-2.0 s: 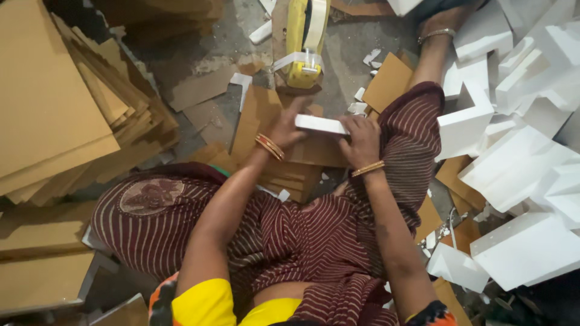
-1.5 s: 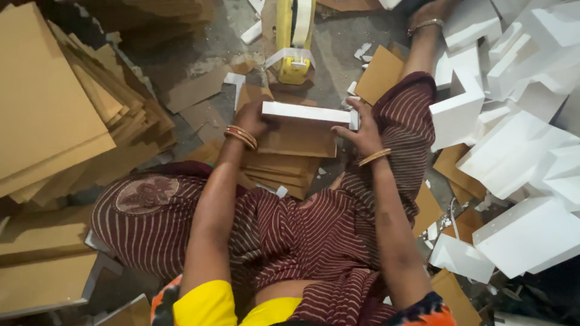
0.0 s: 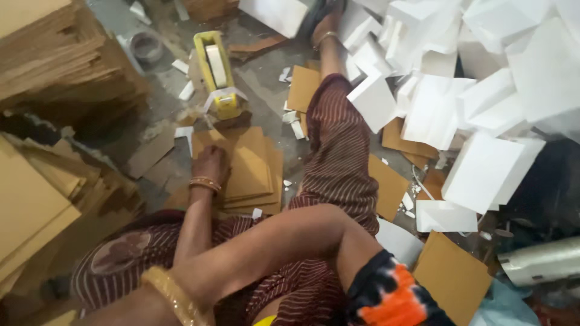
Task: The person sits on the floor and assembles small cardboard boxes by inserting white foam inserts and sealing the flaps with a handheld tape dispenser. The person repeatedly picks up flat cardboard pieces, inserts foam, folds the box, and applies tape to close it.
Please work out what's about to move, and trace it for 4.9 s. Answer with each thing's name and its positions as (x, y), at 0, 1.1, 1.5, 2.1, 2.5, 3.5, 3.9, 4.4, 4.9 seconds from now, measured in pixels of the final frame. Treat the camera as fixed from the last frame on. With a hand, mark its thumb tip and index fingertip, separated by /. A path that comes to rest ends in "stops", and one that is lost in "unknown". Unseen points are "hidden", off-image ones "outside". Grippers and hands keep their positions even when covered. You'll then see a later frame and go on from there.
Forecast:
white folded box insert: hidden (311, 133) (244, 175) (243, 186) (245, 183) (253, 179) (253, 161) stops
small brown cardboard panel: (236, 163) (236, 163) (234, 152) (236, 156) (241, 150) (232, 149) (242, 139) (240, 140) hidden
left hand: (229, 165)/(222, 153) (212, 147)/(198, 135) (200, 151)/(196, 142) (220, 155)/(214, 138) (231, 150)/(222, 137) (236, 171)/(235, 160) (238, 158)/(227, 144) (225, 160)/(218, 147) (240, 160)/(228, 147)
right hand: (194, 192)/(187, 177) (342, 141)/(356, 123) (281, 183)/(277, 152) (276, 179)/(266, 159) (280, 177)/(269, 156) (285, 171)/(274, 144) (283, 149)/(280, 133) (270, 152)/(276, 126) (290, 151)/(294, 126)

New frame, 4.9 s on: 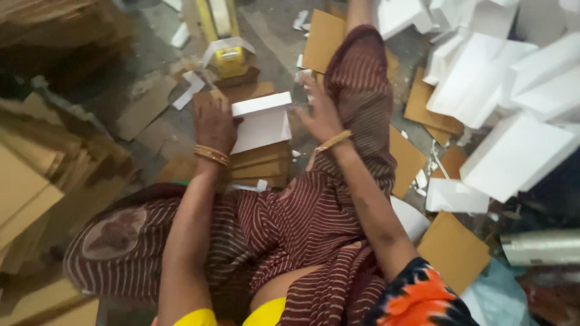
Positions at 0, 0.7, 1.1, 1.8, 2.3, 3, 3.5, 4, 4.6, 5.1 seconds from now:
white folded box insert: (254, 122) (254, 124) (253, 122) (249, 120) (247, 103) (247, 101) (247, 98) (221, 105) (220, 102) (225, 100)
small brown cardboard panel: (405, 161) (405, 163) (423, 144) (456, 76) (251, 122) (247, 124) (249, 122) (229, 129) (226, 130) (233, 127)
left hand: (242, 119)/(227, 104) (238, 121)/(227, 103) (239, 119)/(228, 104) (239, 114)/(230, 104) (225, 111)/(229, 98) (226, 110)/(226, 100) (227, 117)/(222, 98) (220, 109)/(216, 97) (220, 108)/(215, 99) (223, 112)/(216, 98)
right hand: (298, 110)/(303, 79) (403, 158)/(419, 146) (428, 152)/(428, 146) (449, 122)/(458, 104) (271, 149)/(256, 129) (302, 113)/(305, 90) (277, 111)/(282, 89) (278, 100)/(270, 86) (257, 105)/(256, 104) (264, 105)/(264, 104)

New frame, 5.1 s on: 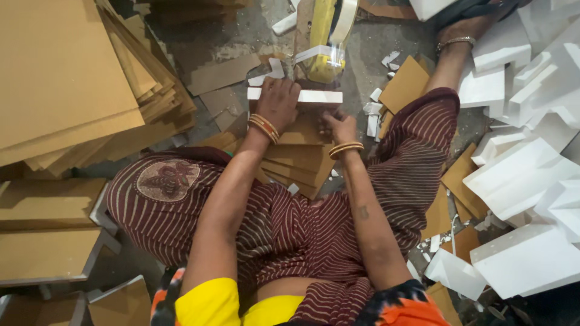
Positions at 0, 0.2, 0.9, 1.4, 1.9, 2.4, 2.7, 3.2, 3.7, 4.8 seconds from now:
white folded box insert: (295, 96) (294, 97) (295, 98) (303, 105) (303, 103) (322, 105) (326, 105) (339, 103) (342, 102) (340, 119)
small brown cardboard panel: (295, 124) (294, 123) (295, 122) (298, 131) (299, 129) (313, 129) (319, 128) (328, 128) (334, 127) (330, 143)
left hand: (294, 107)/(295, 93) (293, 100)/(295, 93) (294, 99)/(298, 90) (297, 104)/(305, 97) (296, 103)/(304, 97) (277, 97)/(283, 87) (282, 99)/(287, 90) (296, 104)/(301, 86) (313, 110)/(309, 93) (300, 113)/(302, 103)
right hand: (324, 114)/(324, 114) (328, 112)/(336, 109) (331, 88)/(332, 88) (336, 103)/(338, 107) (333, 124)/(335, 110) (368, 124)/(363, 112) (347, 57)/(343, 55) (311, 120)/(309, 116) (311, 123)/(314, 120) (339, 106)/(339, 101)

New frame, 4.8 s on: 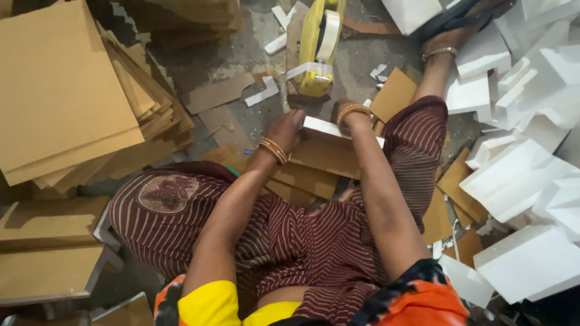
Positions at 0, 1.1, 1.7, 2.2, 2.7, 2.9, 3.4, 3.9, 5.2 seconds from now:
white folded box insert: (339, 132) (291, 115) (290, 111) (290, 113) (289, 111) (293, 117) (311, 129) (331, 125) (340, 113)
small brown cardboard panel: (330, 155) (288, 139) (288, 136) (289, 138) (289, 136) (290, 141) (302, 153) (321, 148) (331, 138)
left hand: (300, 128)/(301, 119) (292, 117)/(302, 104) (294, 114)/(297, 104) (291, 115)/(297, 107) (288, 114)/(299, 100) (298, 116)/(305, 106) (313, 132)/(323, 123) (293, 122)/(299, 111) (300, 127)/(305, 108)
right hand: (337, 119)/(337, 115) (349, 113)/(348, 111) (323, 128)/(321, 127) (324, 126)/(332, 126) (322, 95)/(318, 97) (325, 110)/(323, 106) (342, 121)/(344, 111) (351, 90)/(347, 81) (328, 117)/(333, 117)

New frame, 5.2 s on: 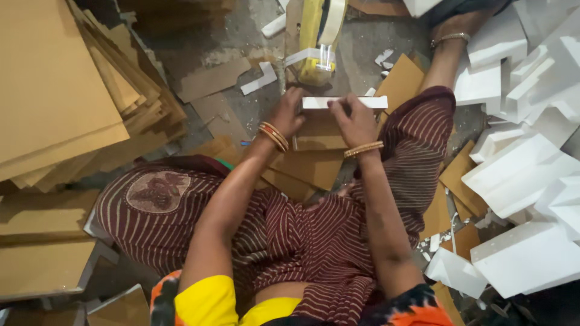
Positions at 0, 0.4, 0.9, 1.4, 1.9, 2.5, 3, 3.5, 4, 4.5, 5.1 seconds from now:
white folded box insert: (343, 103) (343, 115) (343, 125) (339, 119) (243, 49) hidden hidden hidden hidden hidden hidden
white folded box insert: (516, 171) (516, 171) (516, 171) (516, 171) (516, 171) (534, 176) (545, 165) (313, 162) (321, 162) (319, 155) (322, 165)
small brown cardboard panel: (333, 129) (331, 138) (331, 147) (330, 142) (335, 60) hidden hidden hidden hidden hidden hidden
small brown cardboard panel: hidden hidden hidden hidden hidden (343, 148) (343, 148) (343, 148) (343, 148) (343, 148) (329, 134)
left hand: (301, 117)/(306, 97) (294, 117)/(299, 102) (298, 119)/(302, 107) (306, 119)/(305, 99) (301, 136)/(301, 114) (300, 143)/(305, 113) (301, 153)/(308, 110) (295, 105)/(296, 94) (311, 118)/(301, 100) (289, 125)/(299, 118) (296, 138)/(305, 130)
right hand: (330, 108)/(335, 107) (314, 96)/(313, 92) (335, 105)/(339, 99) (365, 140)/(369, 119) (384, 145)/(390, 130) (493, 174)/(524, 176) (515, 189)/(527, 185) (344, 166)/(351, 145) (344, 155)/(350, 139) (347, 129)/(356, 107) (351, 137)/(356, 129)

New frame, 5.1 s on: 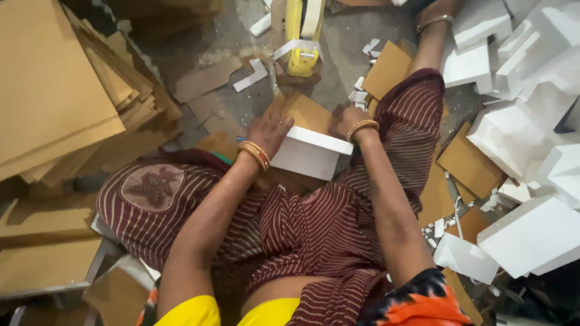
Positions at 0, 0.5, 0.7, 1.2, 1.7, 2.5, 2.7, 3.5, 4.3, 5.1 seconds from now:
white folded box insert: (306, 151) (307, 158) (307, 158) (311, 158) (299, 159) (300, 156) (301, 142) (297, 128) (303, 131) (305, 133)
small brown cardboard panel: (306, 118) (311, 123) (310, 124) (310, 122) (293, 122) (295, 130) (301, 118) (297, 100) hidden hidden
left hand: (280, 128)/(289, 120) (278, 140)/(284, 133) (278, 142)/(283, 134) (279, 140)/(286, 132) (278, 140)/(279, 134) (279, 136)/(287, 120) (274, 127)/(282, 102) (281, 122)/(270, 105) (281, 124)/(279, 101) (283, 126)/(282, 107)
right hand: (338, 125)/(342, 118) (335, 130)/(340, 114) (336, 130)/(343, 114) (335, 121)/(343, 105) (319, 124)/(325, 100) (321, 159)/(330, 134) (328, 145)/(331, 127) (331, 119)/(342, 91) (384, 129)/(393, 110) (412, 200)/(450, 186)

